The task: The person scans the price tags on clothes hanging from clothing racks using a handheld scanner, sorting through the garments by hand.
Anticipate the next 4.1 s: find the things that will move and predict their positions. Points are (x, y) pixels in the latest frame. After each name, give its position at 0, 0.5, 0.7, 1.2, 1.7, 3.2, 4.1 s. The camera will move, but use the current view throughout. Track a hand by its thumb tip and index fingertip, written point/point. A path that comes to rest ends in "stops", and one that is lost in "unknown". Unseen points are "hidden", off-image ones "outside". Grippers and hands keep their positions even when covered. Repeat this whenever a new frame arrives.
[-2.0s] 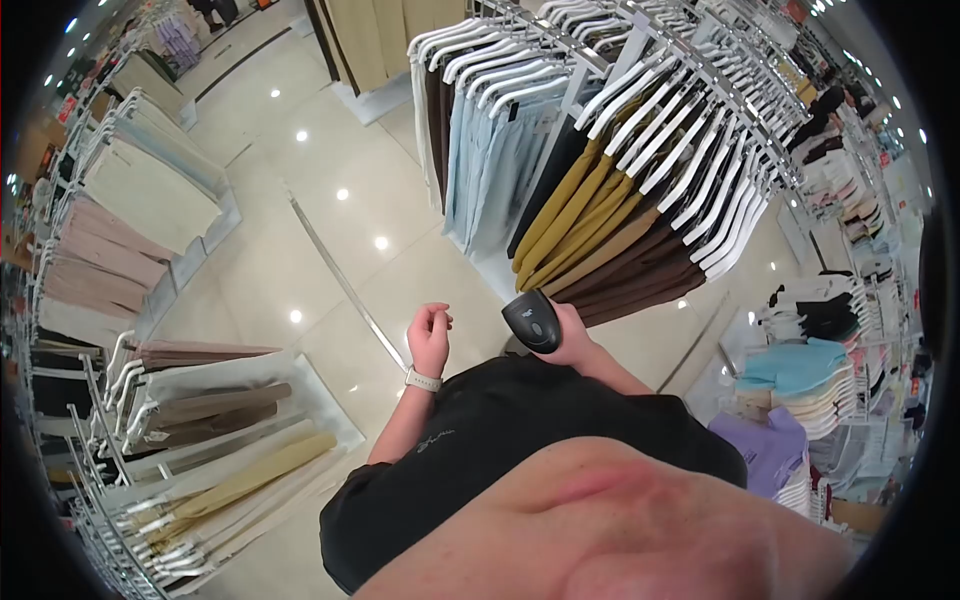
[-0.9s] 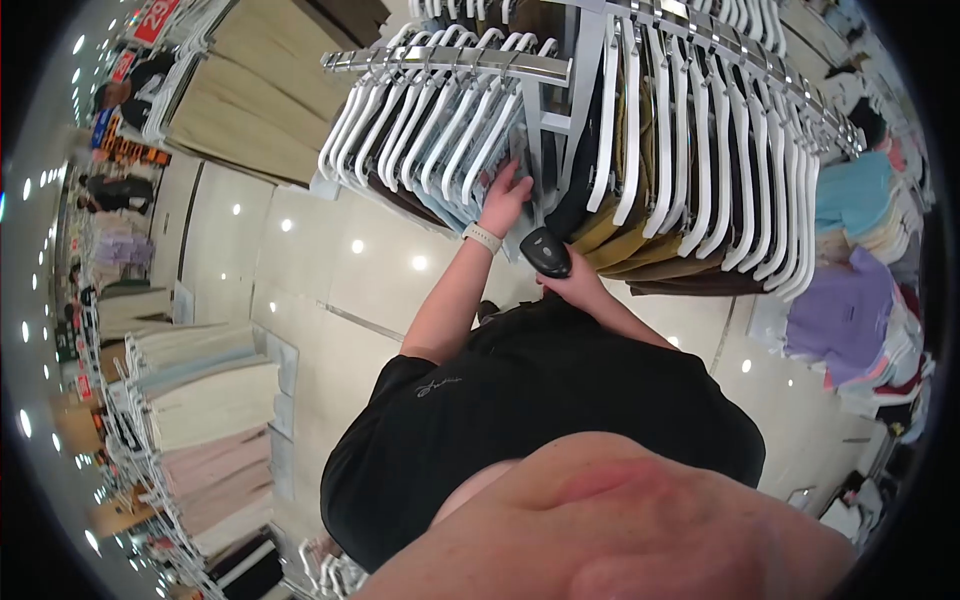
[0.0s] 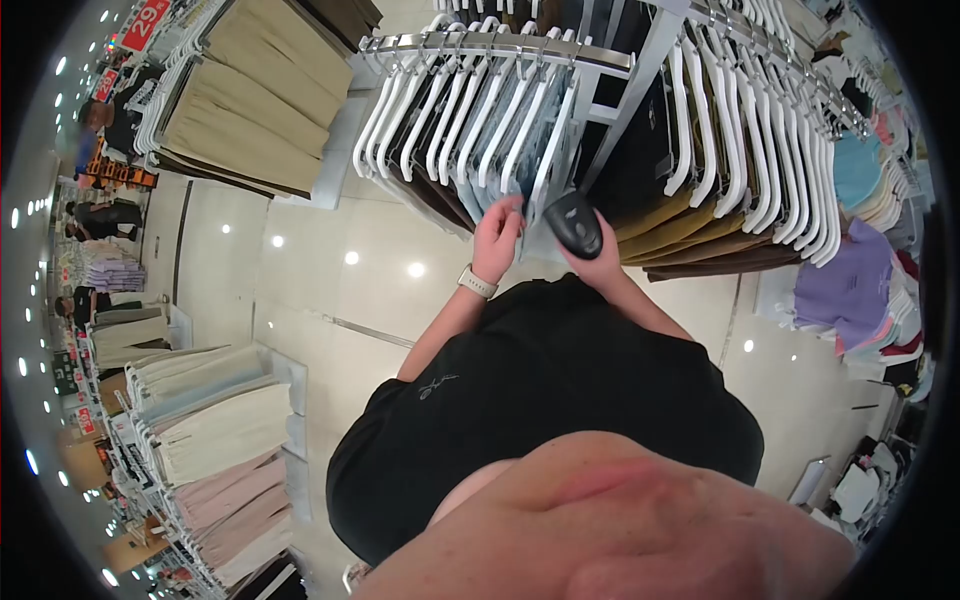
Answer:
black handheld barcode scanner: (573, 225) (556, 240) (569, 241) (571, 243) (548, 224) (527, 248) (535, 161)
light blue trousers on hanger: (549, 168) (570, 152) (573, 149) (575, 149) (578, 143) (573, 155) (573, 155)
light blue trousers on hanger: (522, 157) (533, 142) (543, 145) (534, 143) (527, 136) (547, 155) (556, 153)
light blue trousers on hanger: (499, 150) (499, 150) (499, 150) (499, 150) (499, 150) (510, 137) (543, 126)
light blue trousers on hanger: (480, 145) (480, 145) (480, 145) (480, 145) (480, 145) (480, 145) (507, 139)
left hand: (523, 218)/(526, 198) (538, 224)/(550, 198) (551, 226)/(561, 196) (558, 212)/(551, 176) (552, 177)/(545, 147) (524, 181)/(540, 182) (512, 175)/(526, 166)
right hand: (557, 247)/(573, 206) (543, 256)/(556, 196) (556, 254)/(567, 200) (562, 255)/(567, 207) (553, 233)/(564, 204) (523, 267)/(520, 222) (520, 177)/(525, 161)

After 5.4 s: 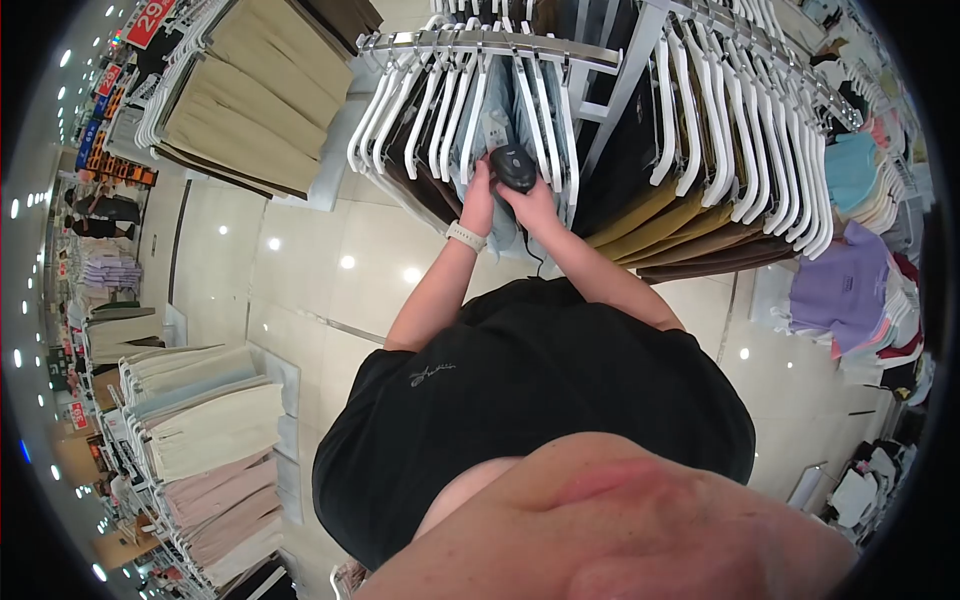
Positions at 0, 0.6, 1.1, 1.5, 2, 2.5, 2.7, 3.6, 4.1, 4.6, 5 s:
black handheld barcode scanner: (513, 168) (502, 237) (473, 193) (494, 165) (488, 265) (467, 197) (473, 211) (484, 227) (433, 193) (457, 180) (461, 190)
light blue trousers on hanger: (483, 126) (469, 138) (476, 120) (501, 112) (501, 134) stops
light blue trousers on hanger: (466, 124) (466, 124) (465, 120) (469, 113) (457, 148) (464, 130) (464, 134) (493, 146) (484, 127) stops
dark brown trousers on hanger: (444, 127) (444, 127) (444, 127) (444, 127) (444, 127) (452, 130) (436, 128) (459, 136) (439, 102) (454, 106) (479, 122)
left hand: (479, 160)/(499, 151) (466, 188)/(476, 169) (472, 148)/(496, 141) (461, 145)/(479, 135) (433, 190)/(448, 186) (469, 196)/(478, 178) (440, 187)/(448, 164) (448, 195)/(452, 186) (449, 153)/(462, 143) (451, 146)/(458, 135) (470, 167)/(480, 153)
right hand: (500, 186)/(506, 171) (496, 258)/(495, 243) (462, 210)/(480, 157) (482, 184)/(497, 154) (490, 282)/(486, 260) (455, 219)/(454, 174) (459, 226)/(477, 168) (483, 237)/(483, 207) (420, 201)/(431, 168) (441, 188)/(465, 165) (443, 205)/(466, 187)

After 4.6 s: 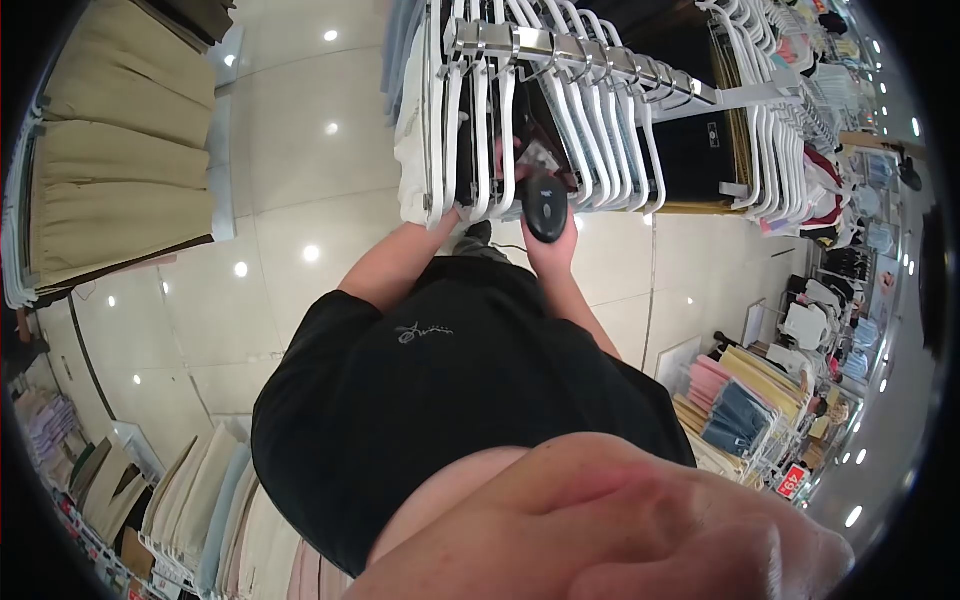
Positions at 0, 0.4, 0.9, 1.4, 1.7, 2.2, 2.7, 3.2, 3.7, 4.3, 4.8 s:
black handheld barcode scanner: (545, 206) (528, 208) (524, 215) (519, 202) (520, 200) (517, 216) (522, 261) (537, 238) (523, 197) (482, 229) (491, 223)
dark brown trousers on hanger: (537, 120) (531, 124) (524, 128) (536, 123) (540, 125) (547, 139) stops
dark brown trousers on hanger: (504, 127) (504, 127) (504, 127) (504, 127) (504, 127) (504, 127) (522, 133) (523, 134) (508, 125) stops
dark brown trousers on hanger: (475, 132) (475, 132) (475, 132) (475, 132) (475, 132) (475, 132) (475, 132) (475, 132) (475, 132) (471, 135) (533, 144)
left hand: (528, 166)/(521, 146) (515, 173)/(514, 151) (506, 195)/(507, 179) (500, 206)/(505, 194) (505, 203)/(506, 187) (481, 233)/(481, 235) (493, 210)/(496, 192) (503, 156)/(483, 116) (492, 165)/(492, 161) (451, 195)/(446, 185) (520, 219)/(500, 143)
right hand: (524, 217)/(548, 186) (513, 229)/(529, 201) (519, 234)/(525, 214) (512, 228)/(517, 210) (514, 224)/(520, 214) (514, 234)/(515, 214) (516, 275)/(507, 214) (521, 248)/(546, 184) (511, 214)/(523, 188) (495, 245)/(492, 216) (485, 244)/(482, 200)

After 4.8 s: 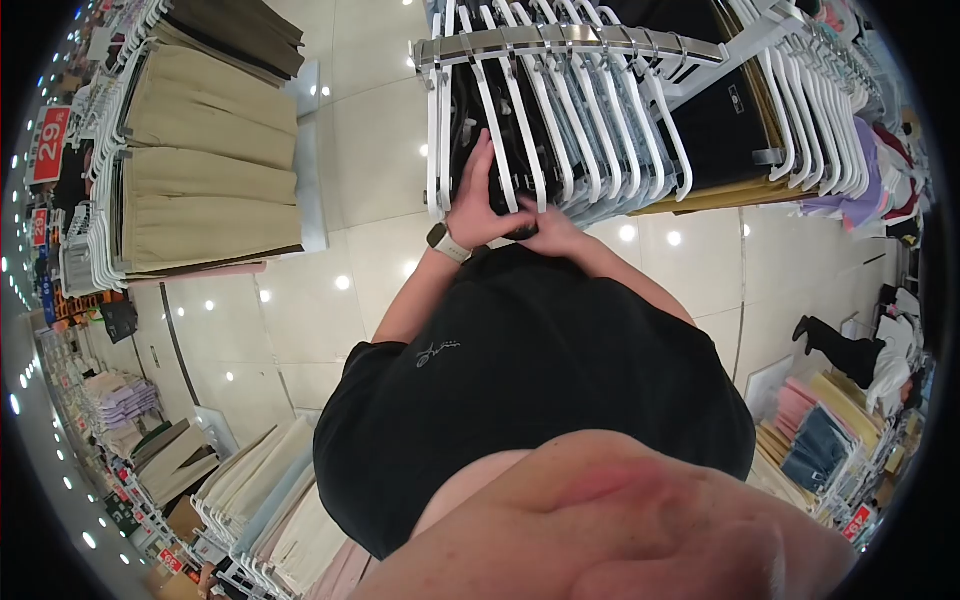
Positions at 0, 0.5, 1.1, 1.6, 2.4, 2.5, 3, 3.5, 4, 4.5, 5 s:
black handheld barcode scanner: (519, 220) (512, 202) (518, 189) (479, 240) (509, 171) (506, 173) (508, 181) (514, 205) (497, 243) (511, 226) (478, 186)
dark brown trousers on hanger: (494, 132) (467, 138) (476, 144) (473, 151) (477, 127) (478, 129) (499, 129) (501, 130) (501, 130) (506, 134) (495, 136)
white trousers on hanger: (446, 133) (446, 133) (446, 133) (446, 133) (446, 133) (446, 133) (446, 133) (462, 140) (454, 144) (454, 149) (438, 158)
left hand: (527, 211)/(494, 140) (445, 199)/(440, 176) (474, 216)/(480, 192) (481, 198)/(474, 161) (463, 167)/(453, 134) (463, 167)/(453, 135) (471, 215)/(481, 210) (479, 206)/(460, 167) (455, 207)/(453, 162) (445, 202)/(430, 173) (444, 208)/(432, 184)
right hand: (513, 241)/(509, 199) (505, 225)/(505, 200) (501, 216)/(509, 197) (470, 255)/(468, 222) (490, 185)/(496, 175) (486, 191)/(490, 179) (500, 207)/(499, 189) (509, 216)/(508, 199) (506, 260)/(490, 225) (513, 241)/(509, 212) (473, 207)/(493, 177)

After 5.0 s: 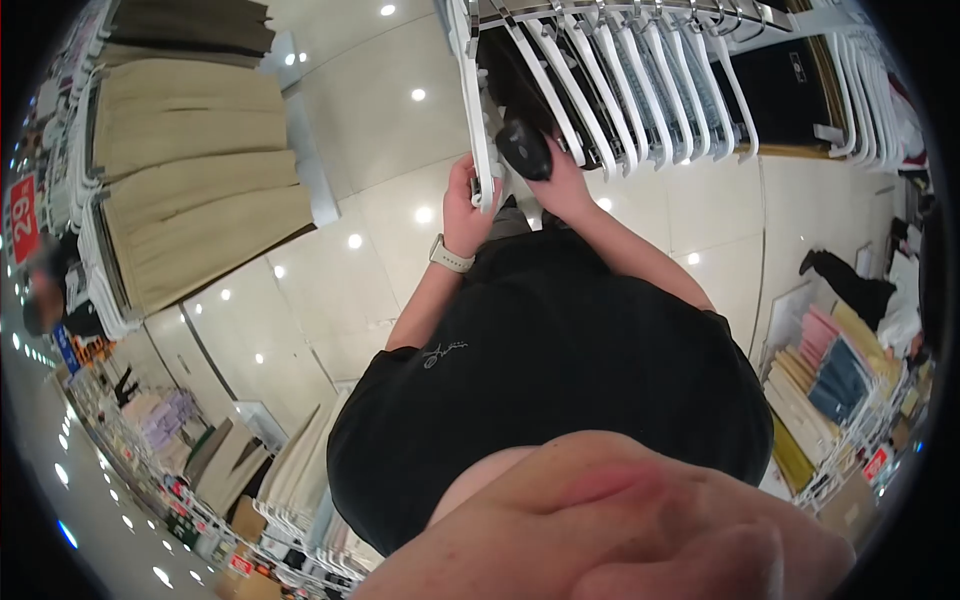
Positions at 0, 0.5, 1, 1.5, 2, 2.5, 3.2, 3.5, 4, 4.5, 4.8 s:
black handheld barcode scanner: (523, 148) (486, 107) (610, 234) (685, 252) (689, 229) (750, 152) (748, 130) (752, 113) (751, 109) (751, 109) (780, 116)
light blue trousers on hanger: (732, 97) (732, 97) (732, 97) (732, 97) (732, 97) (715, 89) (712, 86) (726, 81) (718, 77) (717, 74) (727, 74)
dark brown trousers on hanger: (576, 99) (581, 98) (556, 107) stops
dark brown trousers on hanger: (547, 96) (552, 94) (524, 106) stops
white trousers on hanger: (485, 127) (472, 159) (496, 116) (474, 108) stops
white trousers on hanger: (471, 117) (440, 135) (484, 117) (463, 114) stops
left hand: (495, 182)/(477, 155) (440, 194)/(439, 191) (523, 195)/(510, 199) (611, 222)/(593, 188) (649, 230)/(656, 199) (700, 202)/(701, 149) (740, 203)/(733, 188) (761, 178)/(765, 159) (747, 157)/(749, 126) stops
right hand: (522, 173)/(538, 136) (488, 127)/(496, 97) (609, 253)/(610, 233) (677, 266)/(683, 254) (679, 244)/(685, 225) (734, 174)/(751, 121) (742, 161)/(732, 126) (746, 143)/(731, 109) (743, 137)/(734, 109) (742, 136)/(733, 110) (766, 133)/(771, 97)

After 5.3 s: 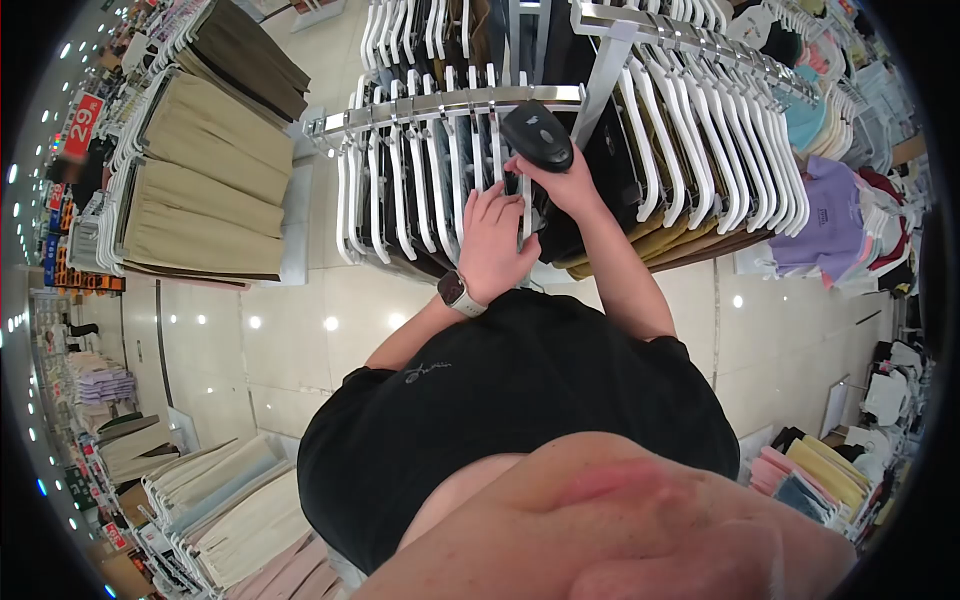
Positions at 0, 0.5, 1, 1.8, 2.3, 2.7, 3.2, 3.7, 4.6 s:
black handheld barcode scanner: (537, 136) (530, 114) (537, 103) (532, 108) (581, 233) (563, 252) (549, 245) (551, 245) (563, 238)
light blue trousers on hanger: (499, 162) (499, 162) (499, 162) (499, 162) (499, 162) (499, 162) (506, 175) (496, 200) (496, 200)
light blue trousers on hanger: (480, 162) (480, 162) (480, 162) (480, 162) (480, 162) (480, 162) (480, 162) (483, 167) (488, 218)
left hand: (531, 237)/(524, 201) (524, 232)/(521, 193) (534, 232)/(540, 200) (538, 233)/(543, 215) (537, 233)/(536, 202) (514, 240)/(512, 196) (516, 241)/(519, 197) (510, 234)/(491, 198) (493, 129)/(460, 108)
right hand: (517, 170)/(525, 120) (520, 145)/(540, 85) (526, 134)/(519, 117) (521, 138)/(519, 126) (559, 246)/(580, 214) (543, 262)/(555, 224) (537, 263)/(544, 214) (532, 262)/(538, 219) (540, 256)/(565, 208)

